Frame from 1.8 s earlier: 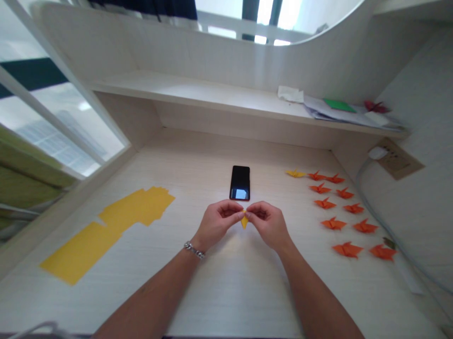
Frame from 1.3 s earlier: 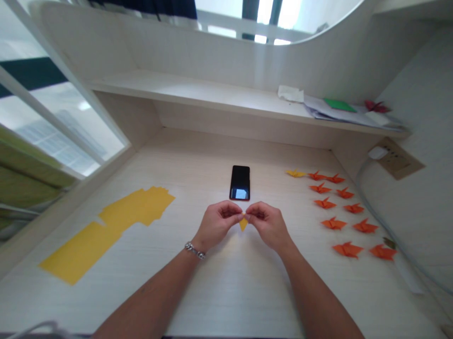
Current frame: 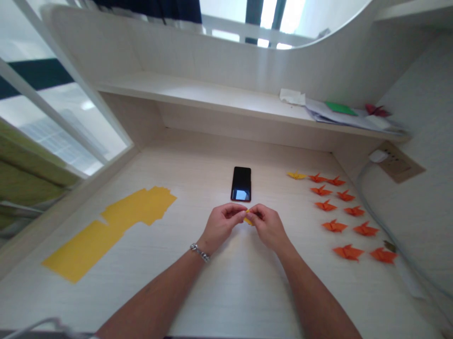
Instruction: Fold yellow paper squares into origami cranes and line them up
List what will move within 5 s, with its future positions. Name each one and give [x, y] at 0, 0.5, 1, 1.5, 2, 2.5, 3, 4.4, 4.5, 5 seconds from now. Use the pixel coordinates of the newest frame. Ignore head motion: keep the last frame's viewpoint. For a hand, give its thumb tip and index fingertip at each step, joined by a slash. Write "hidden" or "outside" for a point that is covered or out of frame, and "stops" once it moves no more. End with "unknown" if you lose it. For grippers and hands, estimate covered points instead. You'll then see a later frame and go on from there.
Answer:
yellow origami crane: [248, 219] [245, 212] [247, 217] [249, 214] [247, 203] [247, 202] [247, 205] [247, 214] [247, 214] [248, 220]
right hand: [246, 214]/[246, 218] [245, 217]/[246, 219] [249, 211]/[250, 214] [253, 205]/[252, 207] [247, 210]/[245, 207] [248, 210]/[247, 206] [249, 209]/[246, 206] [246, 211]/[245, 211] [247, 210]/[246, 211] [248, 211]/[248, 214]

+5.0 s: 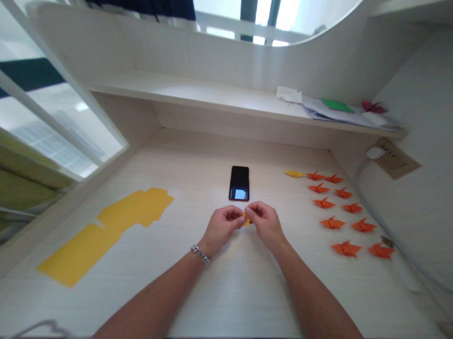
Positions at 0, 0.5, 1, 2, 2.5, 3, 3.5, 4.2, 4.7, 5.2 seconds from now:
yellow origami crane: [246, 219] [239, 218] [238, 210] [242, 215] [242, 219] [242, 219] [242, 215] [242, 215] [242, 213] [240, 212]
left hand: [249, 219]/[247, 219] [243, 210]/[243, 213] [242, 209]/[243, 210] [244, 213]/[248, 211] [244, 218]/[247, 219] [244, 217]/[246, 217] [243, 213]/[245, 211] [245, 215]/[245, 211] [245, 213]/[244, 211] [242, 210]/[242, 212]

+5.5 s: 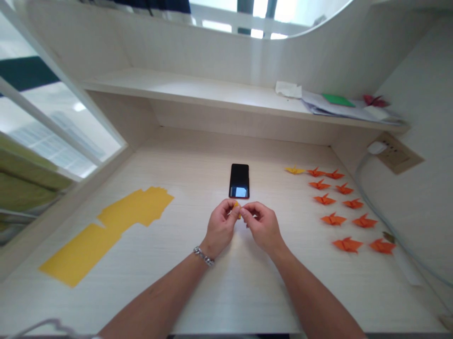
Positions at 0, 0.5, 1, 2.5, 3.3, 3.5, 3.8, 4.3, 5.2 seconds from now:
right hand: [243, 210]/[242, 212] [244, 209]/[243, 211] [247, 211]/[244, 213] [246, 209]/[242, 213] [248, 205]/[247, 208] [248, 206]/[247, 209] [248, 207]/[247, 211] [249, 209]/[246, 211] [254, 201]/[251, 204]

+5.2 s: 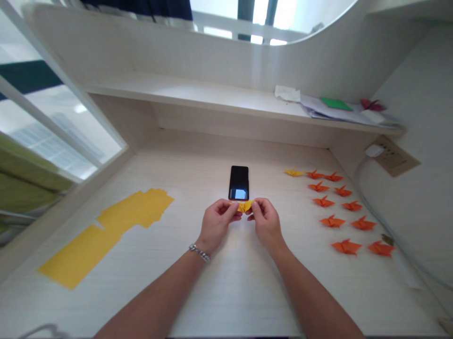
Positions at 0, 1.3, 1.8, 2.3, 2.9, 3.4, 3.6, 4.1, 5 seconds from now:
left hand: [240, 205]/[238, 209] [241, 213]/[241, 220] [244, 212]/[243, 223] [240, 207]/[242, 212] [242, 209]/[241, 219] [241, 209]/[242, 216] [239, 208]/[240, 216] [238, 207]/[239, 214] [236, 205]/[238, 211]
right hand: [253, 203]/[251, 206] [247, 211]/[243, 212] [246, 213]/[248, 220] [250, 208]/[249, 213] [248, 210]/[249, 216] [249, 210]/[250, 215] [249, 210]/[250, 214] [252, 208]/[252, 216] [254, 204]/[255, 210]

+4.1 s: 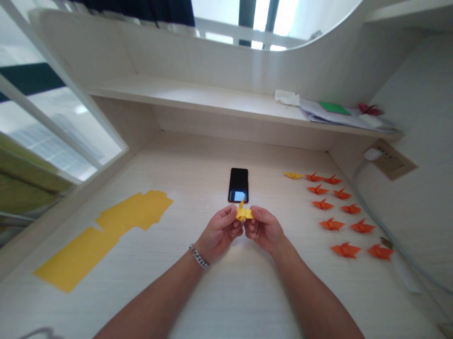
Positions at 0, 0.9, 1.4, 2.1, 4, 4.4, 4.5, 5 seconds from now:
yellow origami crane: [243, 214] [244, 210] [242, 213] [246, 210] [292, 185] stops
left hand: [238, 210]/[238, 217] [236, 208]/[237, 214] [230, 206]/[231, 218] [233, 207]/[234, 217] [253, 228]/[248, 235] stops
right hand: [252, 210]/[252, 219] [254, 206]/[255, 212] [252, 207]/[252, 213] [253, 207]/[256, 213] [294, 188]/[292, 189] stops

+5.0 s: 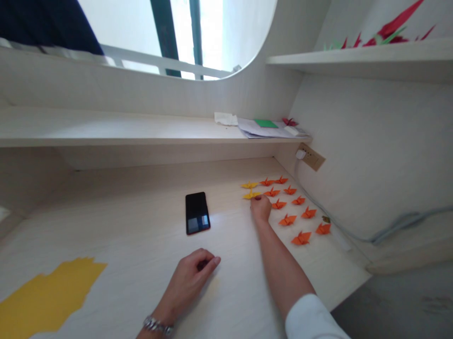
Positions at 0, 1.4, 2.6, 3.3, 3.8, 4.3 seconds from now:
yellow paper square: outside outside outside outside [200, 278] [209, 269]
left hand: [219, 259]/[217, 268] [61, 303]/[48, 302] outside outside [190, 274]/[192, 280] [193, 283]/[187, 290]
right hand: [256, 199]/[254, 199] [239, 237]/[239, 240] [239, 238]/[240, 240] [238, 240]/[239, 240] [213, 257]/[217, 264] [220, 252]/[226, 244]

